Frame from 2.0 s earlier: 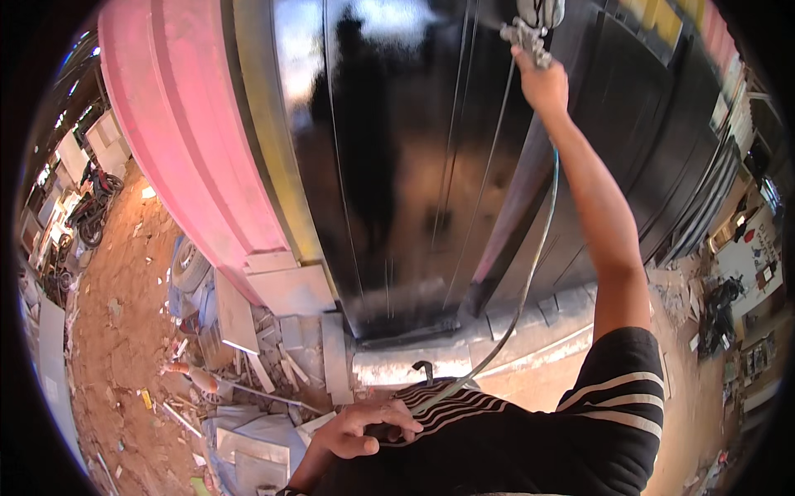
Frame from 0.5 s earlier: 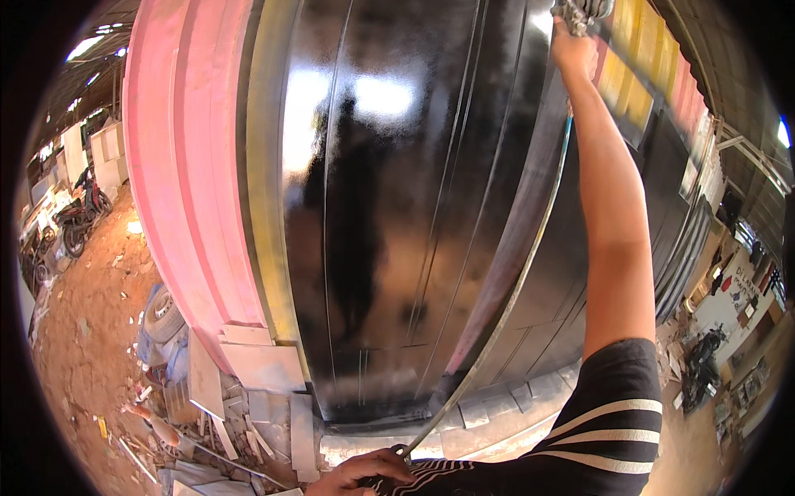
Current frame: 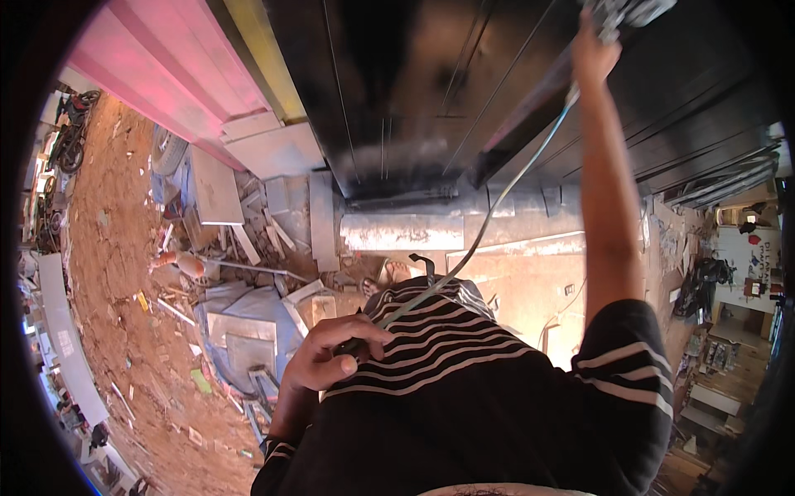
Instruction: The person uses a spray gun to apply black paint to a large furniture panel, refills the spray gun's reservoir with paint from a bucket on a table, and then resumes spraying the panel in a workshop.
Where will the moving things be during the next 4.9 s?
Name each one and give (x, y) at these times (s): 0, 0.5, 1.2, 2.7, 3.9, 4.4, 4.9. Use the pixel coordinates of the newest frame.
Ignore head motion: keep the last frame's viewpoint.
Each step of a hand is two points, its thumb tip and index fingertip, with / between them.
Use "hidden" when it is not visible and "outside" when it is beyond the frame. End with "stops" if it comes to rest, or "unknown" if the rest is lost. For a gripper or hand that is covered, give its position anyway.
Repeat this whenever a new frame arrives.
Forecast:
metal spray gun with paint cup: (617, 15) (461, 169) (314, 296) (524, 485) (574, 469) (575, 492) outside
round metal paint cup lid: hidden (460, 139) (276, 272) (531, 495) (581, 470) outside outside
air hose: (487, 223) (473, 273) (432, 348) (512, 437) hidden hidden hidden
left hand: (354, 365)/(388, 337) (337, 328)/(349, 319) (462, 380)/(463, 376) (532, 413)/(535, 406) (571, 469)/(571, 468) (571, 494)/(566, 493) outside
right hand: (583, 12)/(591, 24) (450, 189)/(461, 201) (337, 309)/(326, 303) (514, 478)/(515, 479) (566, 475)/(568, 477) outside outside

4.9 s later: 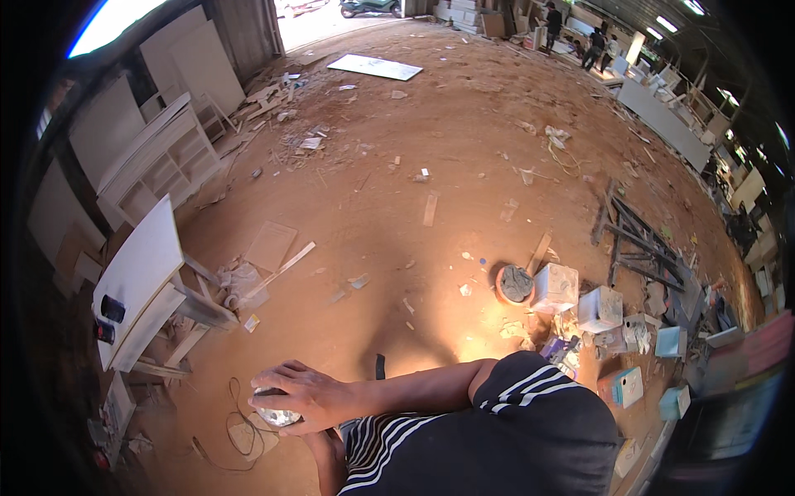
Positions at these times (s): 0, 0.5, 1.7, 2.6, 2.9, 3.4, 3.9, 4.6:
metal spray gun with paint cup: (286, 418) (180, 377) (111, 371) (123, 376) (125, 375) (128, 377) (128, 378) (119, 370)
round metal paint cup lid: (276, 407) (141, 351) (130, 300) stops
black paint can with stir stick: (103, 331) (103, 331) (101, 333) (99, 346) (99, 352) (100, 358) (101, 360) (98, 339)
left hand: (303, 412)/(303, 399) (182, 372)/(179, 368) (115, 372)/(115, 375) (125, 376)/(130, 383) (128, 376)/(132, 383) (131, 378)/(136, 385) (132, 379)/(136, 386) (123, 371)/(126, 377)
right hand: (289, 433)/(257, 408) (157, 370)/(136, 351) (105, 345)/(96, 319) (105, 348)/(92, 344) (105, 352)/(92, 353) (105, 359)/(95, 361) (105, 359)/(96, 364) (105, 346)/(90, 335)

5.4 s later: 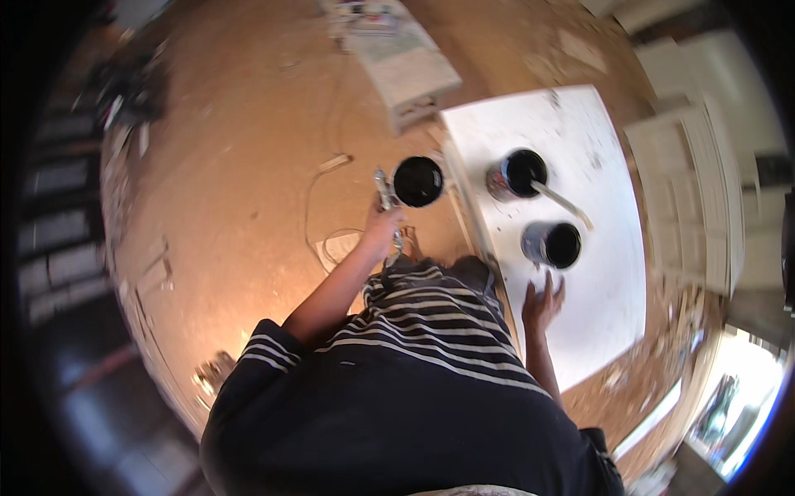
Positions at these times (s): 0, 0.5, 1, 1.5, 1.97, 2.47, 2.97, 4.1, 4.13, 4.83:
metal spray gun with paint cup: (402, 187) (352, 328) (335, 467) (320, 495) outside outside outside outside outside outside
round metal paint cup lid: (508, 311) (476, 318) outside outside outside outside outside outside outside outside
air hose: hidden (349, 399) (370, 478) outside outside hidden hidden hidden hidden hidden
left hand: (403, 214)/(396, 193) (371, 347)/(356, 334) (352, 470)/(344, 462) (328, 495)/(325, 492) outside outside outside outside outside outside
right hand: (532, 286)/(550, 272) (472, 304)/(471, 278) outside outside outside outside outside outside outside outside

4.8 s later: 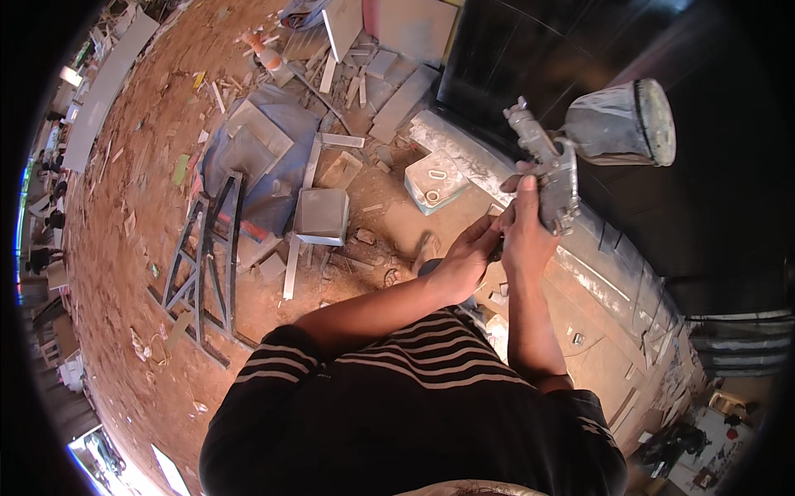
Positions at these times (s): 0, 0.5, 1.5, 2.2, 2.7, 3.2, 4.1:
metal spray gun with paint cup: (569, 149) (581, 24) (603, 45) (534, 134) (526, 147) (607, 104) hidden
round metal paint cup lid: (656, 122) outside (646, 35) (557, 136) (547, 145) (630, 103) hidden
air hose: hidden (493, 146) (433, 26) (449, 105) (458, 120) (557, 85) hidden
left hand: (500, 226)/(510, 226) (469, 202)/(464, 202) (387, 12)/(391, 8) (394, 78)/(396, 80) (410, 86)/(409, 88) (501, 28)/(498, 35) unknown
right hand: (526, 177)/(522, 171) (553, 32)/(548, 35) (573, 40)/(574, 52) (518, 127)/(516, 135) (515, 140)/(512, 149) (591, 95)/(589, 106) unknown

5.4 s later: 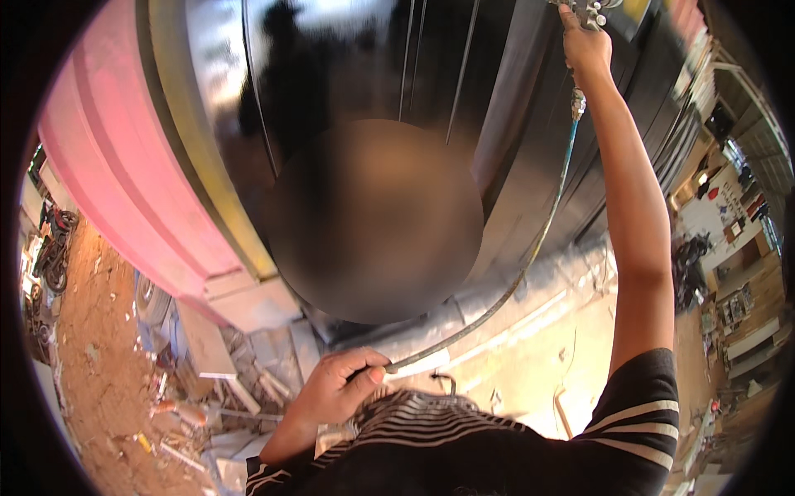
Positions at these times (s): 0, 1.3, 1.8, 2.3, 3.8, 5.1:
metal spray gun with paint cup: (586, 11) (431, 314) (425, 328) (450, 294) hidden (495, 101)
round metal paint cup lid: hidden (443, 295) (434, 310) (465, 268) hidden hidden
air hose: (519, 279) (412, 381) (410, 391) hidden (572, 262) (448, 343)
left hand: (384, 372)/(384, 366) (402, 417)/(401, 423) (399, 412)/(398, 419) (396, 409)/(399, 412) (414, 394)/(416, 377) (353, 417)/(357, 404)
right hand: (566, 6)/(566, 19) (420, 322)/(424, 328) (415, 335)/(420, 340) (425, 305)/(431, 306) outside (471, 96)/(486, 105)

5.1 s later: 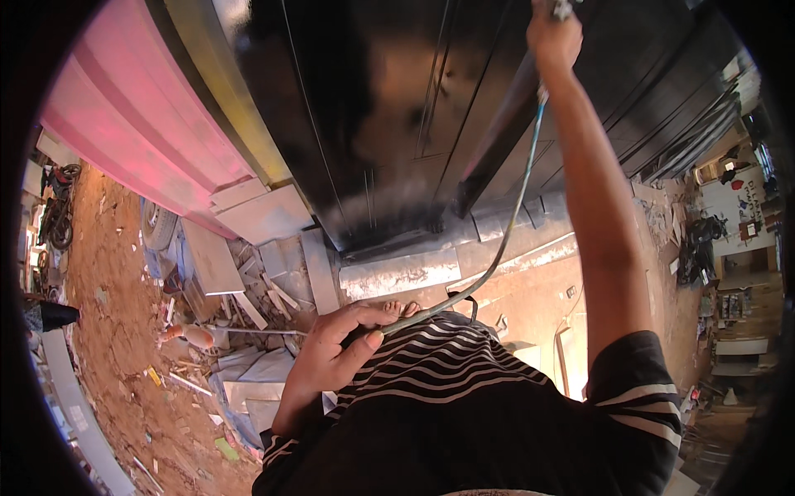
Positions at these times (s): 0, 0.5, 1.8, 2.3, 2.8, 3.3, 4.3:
metal spray gun with paint cup: (560, 7) (488, 131) (431, 237) (453, 205) (541, 96) hidden hidden
round metal paint cup lid: hidden (508, 96) (436, 218) (464, 179) (556, 49) hidden hidden
air hose: (501, 252) (448, 275) (429, 304) (448, 274) (555, 244) (659, 218) (706, 135)
left hand: (382, 337)/(387, 321) (394, 353)/(401, 336) (423, 332)/(423, 333) (429, 325)/(432, 319) (460, 334)/(464, 322) (487, 314)/(493, 295) (521, 310)/(545, 270)
right hand: outside/(548, 10) (467, 145)/(472, 153) (422, 245)/(427, 250) (442, 217)/(445, 223) (528, 120)/(530, 118) unknown

